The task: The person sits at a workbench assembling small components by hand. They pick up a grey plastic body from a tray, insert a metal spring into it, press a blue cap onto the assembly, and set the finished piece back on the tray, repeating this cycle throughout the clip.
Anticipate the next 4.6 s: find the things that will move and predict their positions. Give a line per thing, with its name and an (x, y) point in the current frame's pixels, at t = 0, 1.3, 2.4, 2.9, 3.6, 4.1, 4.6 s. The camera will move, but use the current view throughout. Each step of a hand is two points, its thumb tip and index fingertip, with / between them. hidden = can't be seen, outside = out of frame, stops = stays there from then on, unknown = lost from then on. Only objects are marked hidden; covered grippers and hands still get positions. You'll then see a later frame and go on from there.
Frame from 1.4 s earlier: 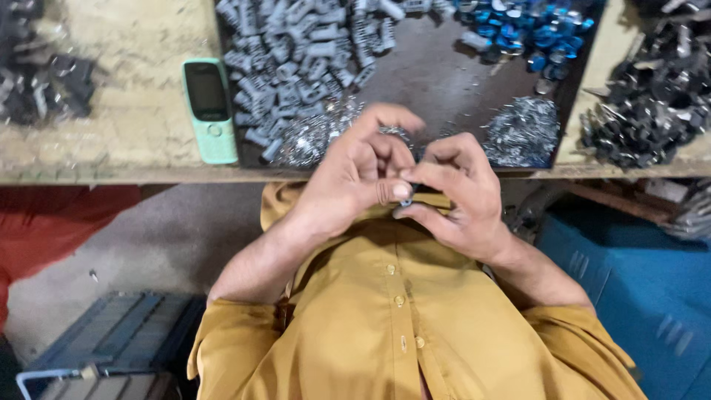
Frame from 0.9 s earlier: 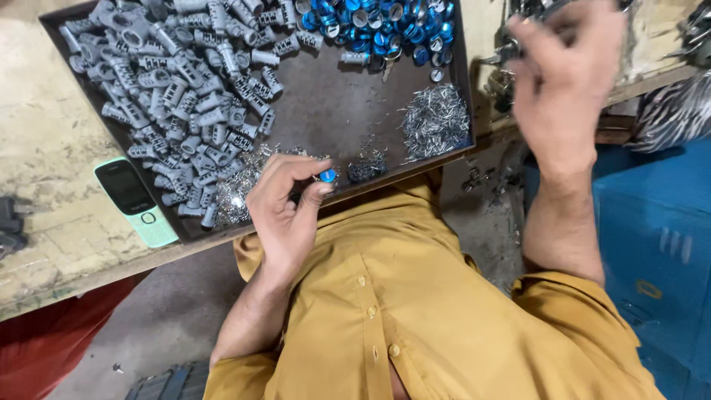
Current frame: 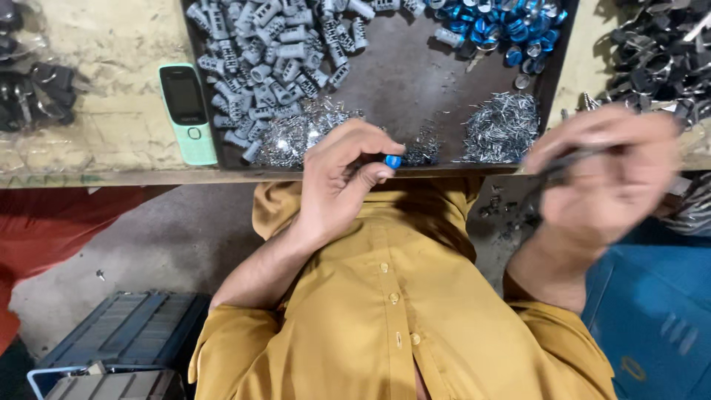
grey lock cylinder with blue cap: (392, 162) (389, 176) (390, 186) (365, 179) (377, 71) (361, 60) (361, 60)
bunch of black-headed keys: (561, 172) (408, 166) (423, 170) (392, 172) (402, 68) (398, 43) (398, 43)
left hand: (394, 165)/(397, 150) (387, 185)/(383, 162) (376, 183)/(394, 180) (368, 183)/(363, 166) (323, 140)/(309, 121) (313, 140)/(305, 132) (337, 164)/(329, 157)
right hand: (590, 142)/(587, 135) (404, 159)/(394, 130) (364, 206)/(393, 172) (397, 178)/(394, 150) (393, 74)/(383, 55) (356, 139)/(349, 131) (371, 140)/(365, 133)

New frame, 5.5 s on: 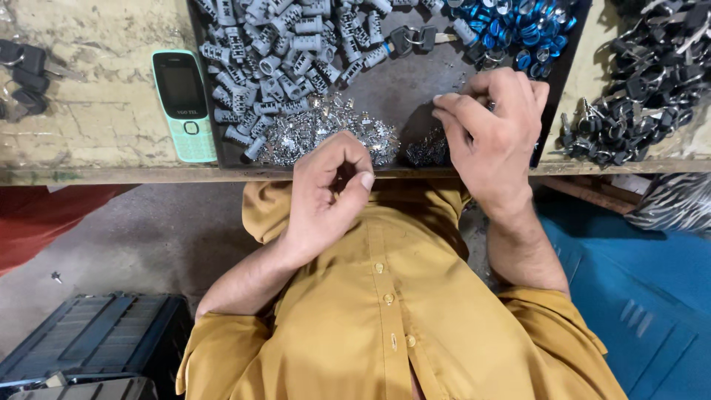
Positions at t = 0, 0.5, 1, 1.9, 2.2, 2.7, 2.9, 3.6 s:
left hand: (367, 177)/(356, 177) (385, 174)/(379, 175) (392, 174)/(389, 172) (374, 167)/(368, 170) (362, 161)/(356, 164) (366, 159)/(369, 165) (369, 161)/(372, 165) (384, 169)/(382, 170)
right hand: (441, 115)/(443, 106) (428, 143)/(435, 134) (403, 171)/(414, 164) (412, 139)/(417, 128) (401, 125)/(401, 112) (379, 164)/(391, 158) (382, 165)/(395, 161) (392, 168)/(407, 159)

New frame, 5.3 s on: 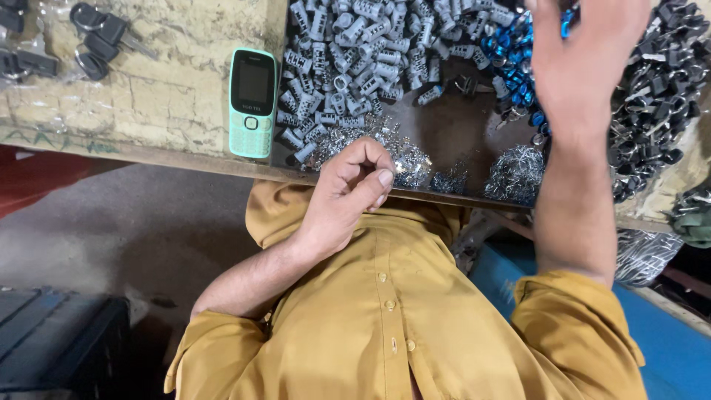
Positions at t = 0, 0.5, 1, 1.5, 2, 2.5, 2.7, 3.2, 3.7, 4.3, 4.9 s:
bunch of black-headed keys: (467, 84) (467, 84) (467, 84) (467, 84) (467, 84) (467, 84) (467, 84) (467, 84) (467, 84) (467, 84) (468, 110)
grey slotted lock cylinder: hidden (403, 97) (434, 182) (437, 196) (440, 194) (432, 185) (434, 187) (439, 191) (445, 195) (417, 182) (389, 168)
blue cap: hidden hidden hidden hidden hidden hidden hidden (542, 108) (451, 194) (425, 182) (398, 170)
left hand: (388, 175)/(384, 177) (389, 174)/(384, 177) (416, 190)/(410, 189) (427, 197)/(414, 194) (425, 197)/(416, 198) (430, 192)/(429, 185) (413, 182)/(416, 175) (420, 183)/(422, 177) (441, 204)/(439, 196) (436, 197)/(441, 187) (399, 175)/(403, 161)
right hand: (526, 31)/(536, 15) (404, 108)/(415, 93) (426, 185)/(433, 167) (440, 189)/(440, 175) (444, 192)/(448, 179) (425, 201)/(444, 177) (492, 133)/(501, 123) (534, 117)/(541, 104) (450, 200)/(455, 184) (421, 209)/(443, 182) (474, 118)/(482, 103)

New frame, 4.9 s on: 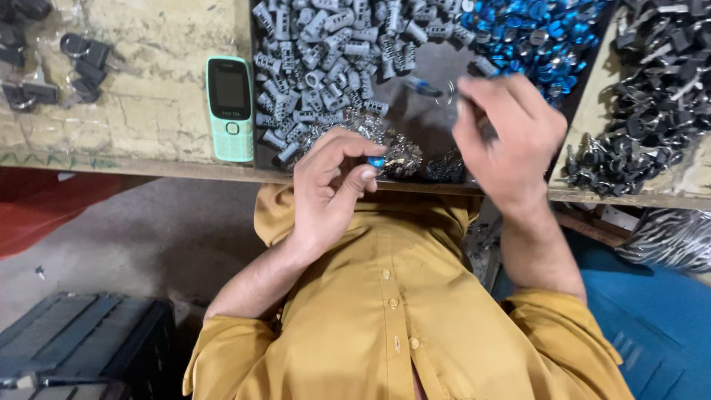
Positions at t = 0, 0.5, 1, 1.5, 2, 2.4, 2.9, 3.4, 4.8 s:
bunch of black-headed keys: (450, 93) (417, 194) (426, 183) (424, 182) (423, 177) hidden hidden hidden hidden
grey slotted lock cylinder: (367, 161) (386, 175) (403, 185) (401, 186) (396, 174) hidden hidden hidden hidden
blue cap: (377, 162) (394, 176) (413, 185) (411, 185) (409, 173) hidden hidden hidden hidden
left hand: (377, 167)/(382, 153) (397, 177)/(399, 161) (406, 189)/(416, 171) (412, 191)/(409, 172) (411, 199)/(398, 153) (381, 160)/(364, 139) (364, 154)/(355, 148) (365, 150)/(358, 146) (419, 207)/(418, 199)
right hand: (456, 101)/(461, 85) (426, 191)/(422, 177) (426, 183)/(430, 156) (426, 177)/(425, 152) (421, 189)/(420, 158) (609, 57)/outside (385, 163)/(383, 153) (392, 158)/(385, 148) (429, 205)/(443, 201)

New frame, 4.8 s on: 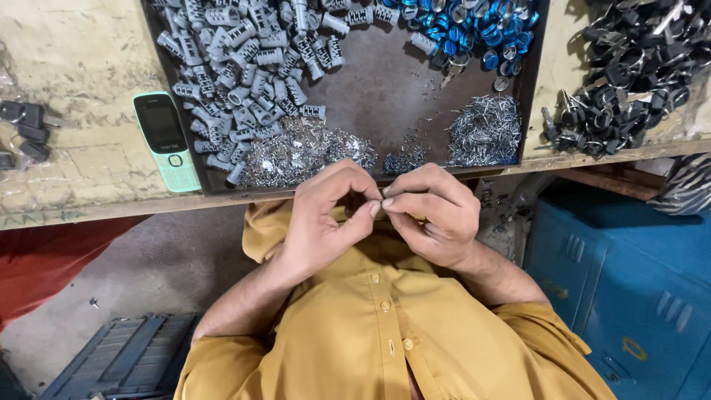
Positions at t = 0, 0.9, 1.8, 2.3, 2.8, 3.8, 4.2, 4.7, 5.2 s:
left hand: (372, 208)/(368, 201) (372, 182)/(363, 181) (392, 178)/(386, 180) (384, 182)/(383, 184) (387, 181)/(382, 181) (385, 184)/(383, 184) (403, 182)/(400, 186) (396, 183)/(398, 187) (395, 184)/(392, 187)
right hand: (382, 204)/(390, 199) (452, 118)/(458, 114) (398, 180)/(410, 173) (393, 178)/(407, 173) (397, 176)/(406, 168) (513, 135)/(518, 136) (422, 188)/(433, 183) (407, 187)/(422, 184) (403, 187)/(414, 183)

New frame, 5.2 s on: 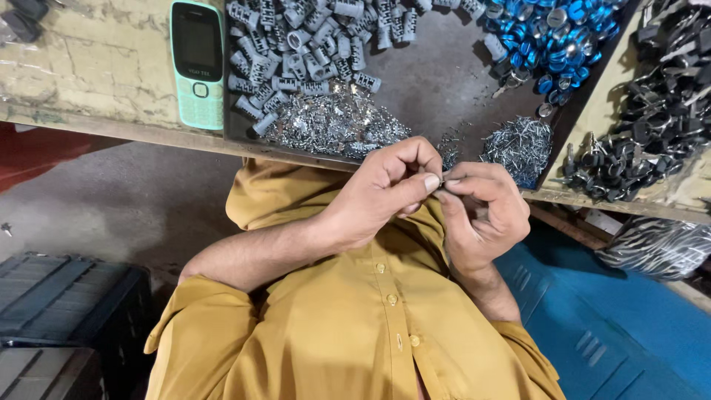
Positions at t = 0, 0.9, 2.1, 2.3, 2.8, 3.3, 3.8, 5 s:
grey slotted lock cylinder: hidden hidden (402, 159) (417, 163) (418, 176) (412, 179) hidden hidden
left hand: (436, 180)/(431, 182) (377, 160)/(372, 163) (382, 166)/(380, 167) (399, 167)/(390, 169) (404, 175)/(395, 172) (404, 176)/(384, 172) (399, 165)/(401, 157) (396, 163)/(398, 153)
right hand: (439, 184)/(454, 183) (386, 167)/(400, 157) (409, 169)/(421, 148) (421, 168)/(426, 149) (420, 172)/(425, 160) (419, 173)/(425, 165) (400, 171)/(422, 152) (521, 114)/(530, 107)

